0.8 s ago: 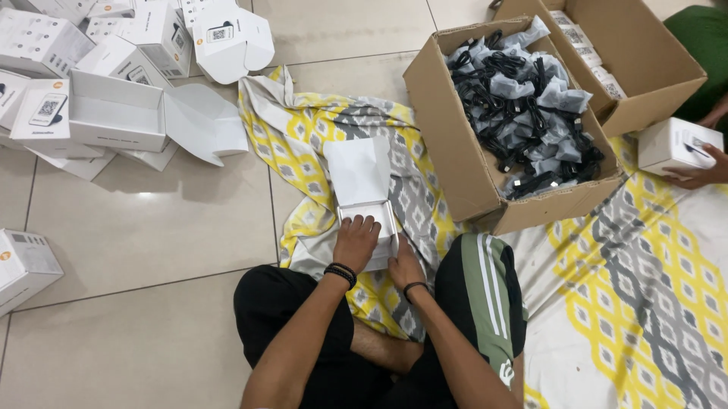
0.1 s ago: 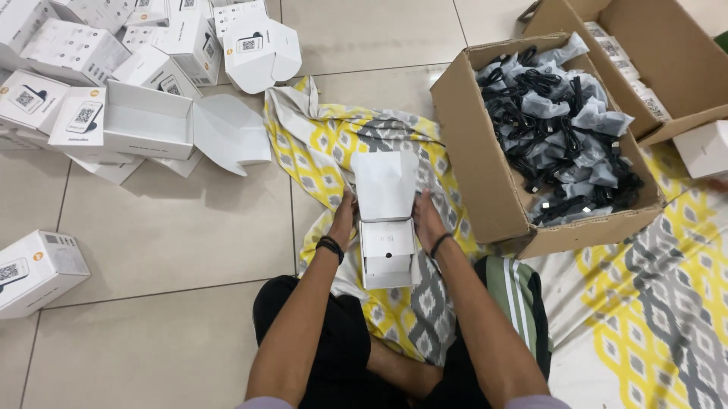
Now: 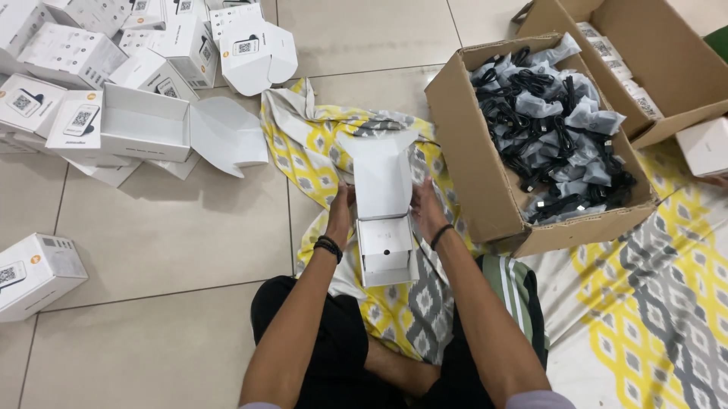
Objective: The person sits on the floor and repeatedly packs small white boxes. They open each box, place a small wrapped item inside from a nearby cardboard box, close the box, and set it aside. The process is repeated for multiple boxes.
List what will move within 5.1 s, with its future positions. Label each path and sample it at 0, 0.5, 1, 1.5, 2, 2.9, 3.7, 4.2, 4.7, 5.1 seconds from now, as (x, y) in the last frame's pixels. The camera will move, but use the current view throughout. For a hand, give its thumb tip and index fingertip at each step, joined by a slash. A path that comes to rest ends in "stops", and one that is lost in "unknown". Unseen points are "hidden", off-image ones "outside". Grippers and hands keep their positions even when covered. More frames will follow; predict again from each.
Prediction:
small white product box: (386, 241) (395, 261) (385, 266) (391, 273) (386, 269) (607, 262) outside stops
small white product box: (39, 275) (39, 275) (39, 275) (39, 275) (39, 275) (39, 275) (39, 275) outside (104, 272) (206, 287)
left hand: (341, 183)/(363, 189) (355, 230)/(363, 219) (351, 257)/(352, 239) (349, 249)/(355, 240) (347, 247)/(353, 237) (545, 288)/(565, 254) (410, 288)/(413, 263) (67, 276)/(15, 273) (158, 298)/(131, 291) (161, 330)/(162, 327)
right hand: (428, 179)/(404, 187) (426, 226)/(407, 224) (417, 257)/(412, 248) (435, 258)/(421, 256) (422, 251)/(418, 249) (587, 297)/(620, 278) (485, 237)/(489, 218) (169, 326)/(162, 317) (223, 293)/(217, 289) (264, 280)/(264, 262)

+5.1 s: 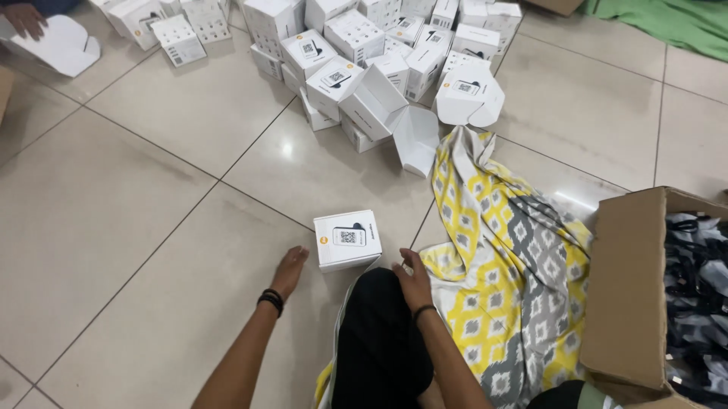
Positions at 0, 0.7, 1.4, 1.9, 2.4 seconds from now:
small white product box: (347, 240) (488, 288) (527, 329) (529, 349) (512, 335)
left hand: (306, 247)/(300, 246) (473, 278)/(465, 246) (503, 348)/(529, 336) (535, 329)/(536, 320) (512, 338)/(515, 324)
right hand: (396, 265)/(402, 252) (509, 319)/(505, 309) (515, 373)/(520, 358) (492, 375)/(509, 347) (492, 380)/(506, 359)

